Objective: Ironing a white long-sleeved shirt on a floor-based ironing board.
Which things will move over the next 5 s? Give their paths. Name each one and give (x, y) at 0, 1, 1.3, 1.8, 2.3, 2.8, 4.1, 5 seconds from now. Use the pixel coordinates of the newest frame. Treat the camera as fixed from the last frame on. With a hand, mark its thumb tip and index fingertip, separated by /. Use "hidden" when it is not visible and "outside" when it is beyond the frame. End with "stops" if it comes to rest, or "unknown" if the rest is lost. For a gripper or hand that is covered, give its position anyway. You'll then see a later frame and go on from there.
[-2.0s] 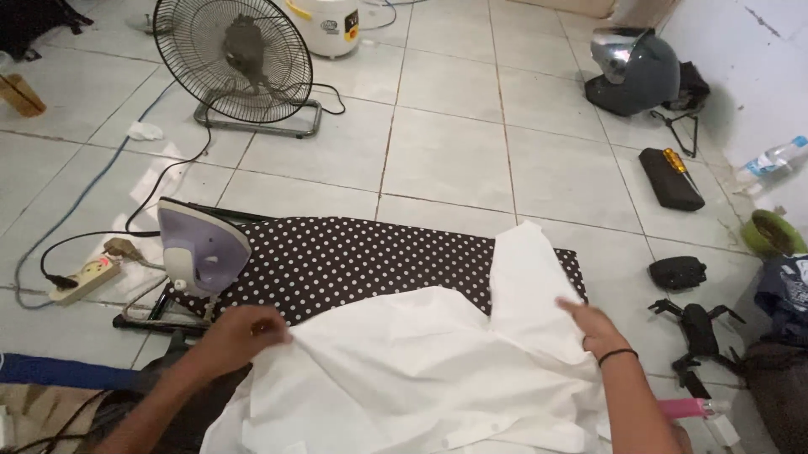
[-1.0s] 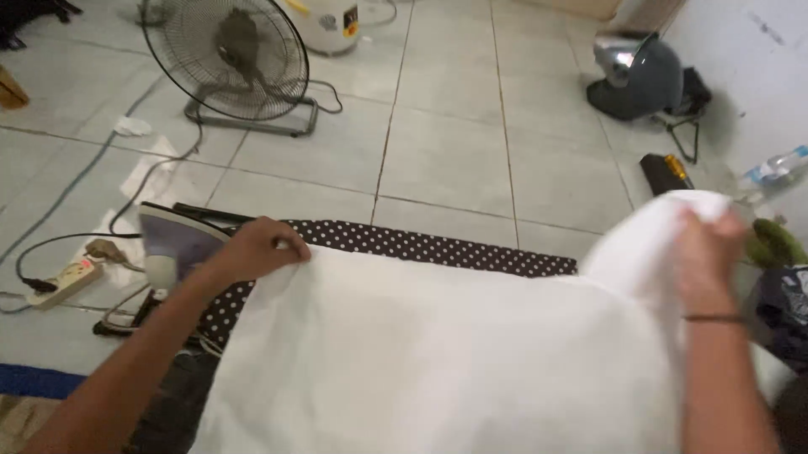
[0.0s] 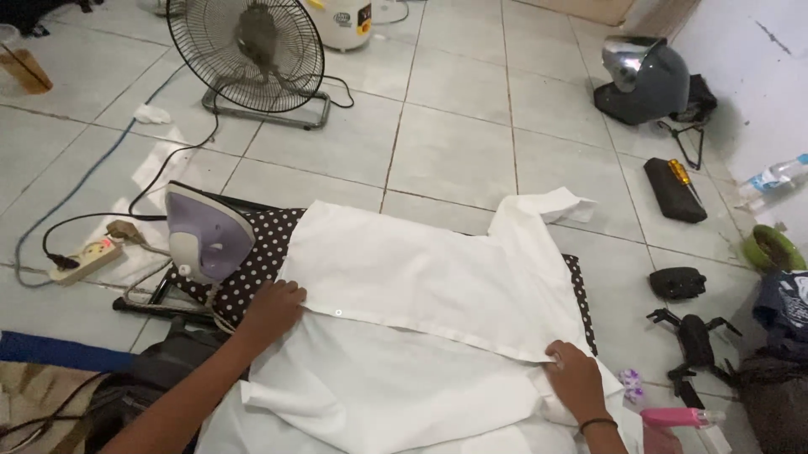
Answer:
white long-sleeved shirt: (423, 328) (422, 340) (412, 337) (416, 339) (416, 342) (421, 344) (418, 333) (419, 331)
left hand: (299, 308)/(299, 300) (268, 312)/(265, 310) (273, 326)/(264, 305) (258, 335)/(258, 330) (252, 335)/(257, 331) (271, 327)/(280, 310) (322, 209)/(302, 203) (308, 203)/(301, 199)
right hand: (547, 367)/(549, 351) (637, 359)/(644, 368) (611, 376)/(635, 372) (579, 426)/(579, 401) (600, 430)/(586, 424) (603, 410)/(593, 388) (566, 256)/(578, 267) (527, 283)/(535, 265)

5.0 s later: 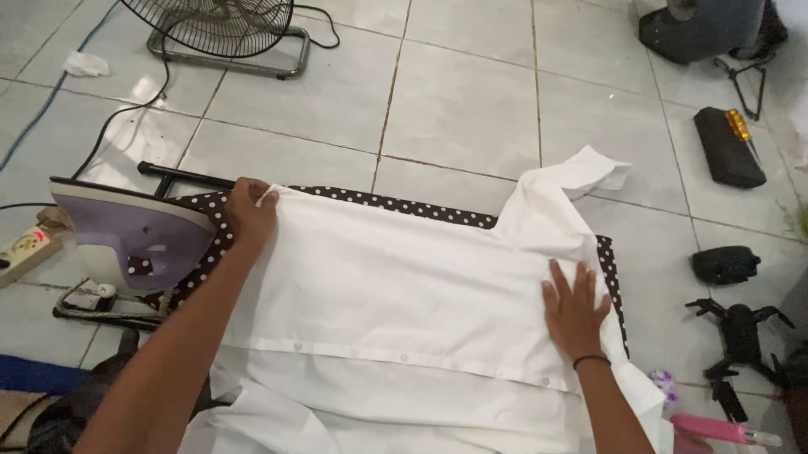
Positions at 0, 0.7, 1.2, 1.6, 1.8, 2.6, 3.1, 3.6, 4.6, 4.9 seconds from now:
white long-sleeved shirt: (417, 334) (414, 341) (410, 328) (420, 324) (420, 324) (420, 324) (426, 326) (423, 295) (436, 325) (436, 325)
purple and white iron: (133, 240) (133, 240) (133, 240) (133, 240) (133, 240) (133, 240) (133, 240) (133, 240) (206, 203) (341, 238)
left hand: (275, 194)/(265, 188) (237, 353)/(253, 330) (236, 337)/(229, 335) (303, 268)/(279, 230) (321, 246)/(302, 209) (273, 317)/(271, 279) (253, 358)/(263, 340) (196, 347)/(179, 354) (234, 205)/(225, 191) (360, 204)/(341, 205)
right hand: (544, 287)/(555, 263) (576, 412)/(572, 397) (588, 365)/(579, 361) (543, 309)/(547, 282) (548, 282)/(562, 258) (534, 350)/(552, 324) (516, 394)/(512, 375) (517, 353)/(517, 354) (521, 374)/(521, 372) (524, 375)/(522, 374)

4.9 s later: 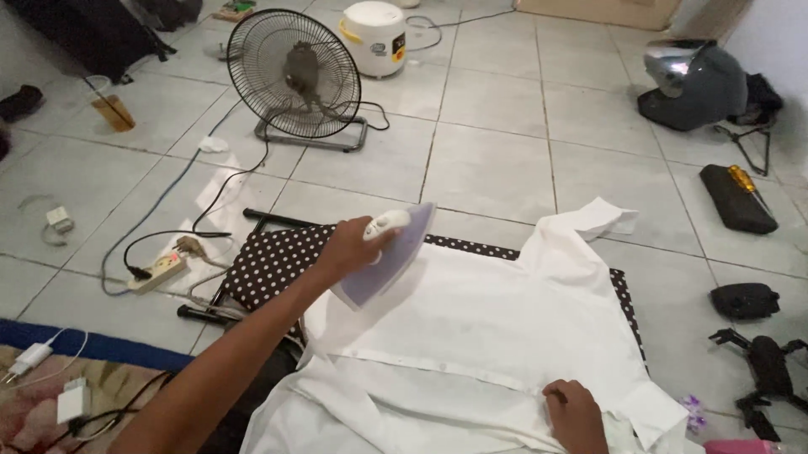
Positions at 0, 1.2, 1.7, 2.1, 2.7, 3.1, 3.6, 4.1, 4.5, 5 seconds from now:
purple and white iron: (383, 257) (446, 309) (428, 308) (426, 303) (419, 300) (422, 300) (423, 302) (465, 307) (477, 318) (467, 317)
left hand: (396, 232)/(382, 237) (484, 299)/(453, 295) (450, 263)/(439, 293) (392, 271)/(386, 284) (316, 370)/(319, 365) (327, 354)/(321, 352) (293, 307)/(274, 309) (260, 283)/(244, 302) (246, 273)/(228, 266) (303, 306)/(289, 306)
right hand: (551, 397)/(549, 397) (552, 399)/(551, 402) (547, 397)/(546, 398) (541, 381)/(543, 374) (425, 255)/(442, 242) (430, 259)/(445, 244) (430, 265)/(443, 245) (471, 275)/(479, 257) (484, 284)/(489, 265) (475, 286)/(483, 265)

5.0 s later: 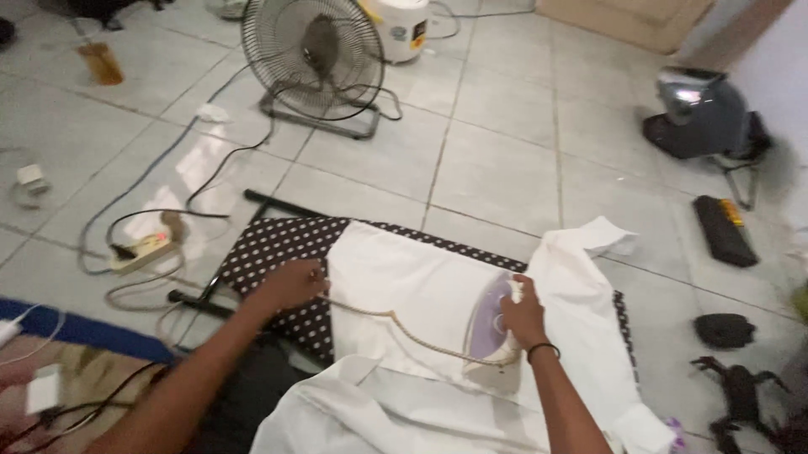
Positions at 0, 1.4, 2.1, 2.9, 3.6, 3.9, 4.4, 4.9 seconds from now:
purple and white iron: (494, 328) (493, 319) (461, 315) (511, 325) (597, 383) (612, 375) (602, 388) (645, 366)
left hand: (326, 292)/(312, 289) (363, 308)/(358, 290) (381, 296)/(374, 255) (374, 298)/(365, 261) stops
right hand: (505, 298)/(515, 278) (501, 291)/(505, 269) (457, 288)/(454, 262) (523, 302)/(523, 278) (616, 362)/(623, 339) (638, 352)/(652, 334) (627, 366)/(636, 349) (671, 342)/(702, 329)

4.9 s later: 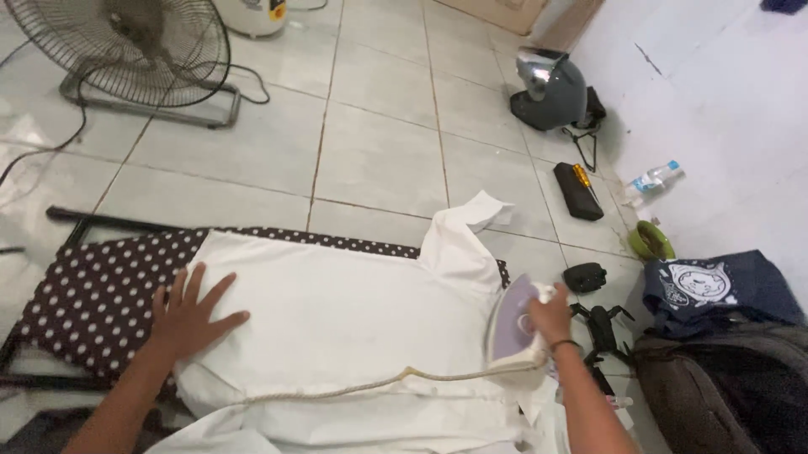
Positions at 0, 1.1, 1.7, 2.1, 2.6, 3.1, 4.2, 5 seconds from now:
purple and white iron: (516, 325) (463, 314) (468, 310) (428, 288) (493, 322) (464, 319) (448, 349) (302, 343)
left hand: (245, 314)/(231, 272) (246, 314)/(230, 271) (247, 314)/(231, 270) (244, 314)/(227, 271) (245, 313)/(228, 271) (245, 312)/(228, 269) (225, 299)/(225, 269) (219, 294)/(218, 263)
right hand: (534, 299)/(555, 283) (480, 304)/(472, 279) (473, 298)/(472, 277) (434, 273)/(432, 255) (504, 313)/(499, 290) (478, 310)/(468, 286) (437, 338)/(451, 335) (265, 336)/(309, 334)

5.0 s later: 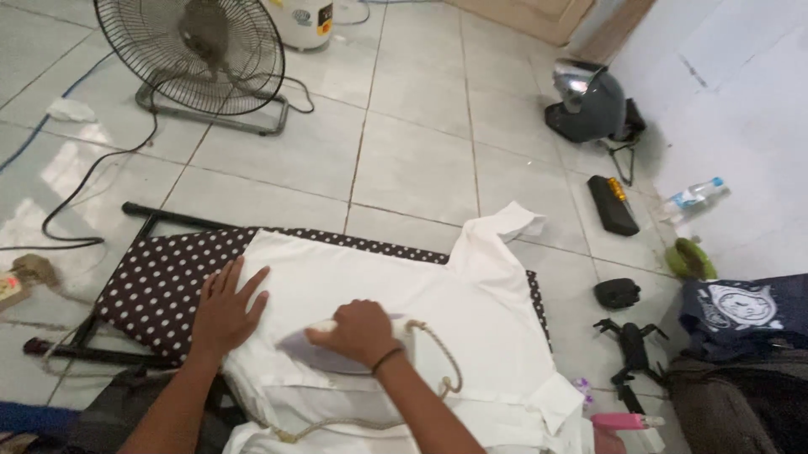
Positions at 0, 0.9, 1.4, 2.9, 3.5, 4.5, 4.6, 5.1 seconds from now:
white long-sleeved shirt: (404, 353) (404, 353) (404, 353) (404, 353) (366, 311) (383, 305) (389, 305) (399, 315)
purple and white iron: (341, 344) (476, 326) (447, 291) (422, 284) (416, 320) (377, 314) (379, 310) (367, 301)
left hand: (265, 296)/(265, 267) (266, 302)/(266, 272) (263, 302)/(263, 272) (263, 300)/(264, 268) (252, 273)/(228, 263) (235, 329)/(227, 294) (234, 332)/(227, 302) (234, 338)/(230, 335)
right hand: (307, 337)/(347, 336) (485, 305)/(466, 288) (433, 255)/(460, 273) (406, 243)/(429, 264) (414, 291)/(429, 324) (386, 288)/(388, 317) (382, 280)/(388, 315) (368, 250)/(386, 271)

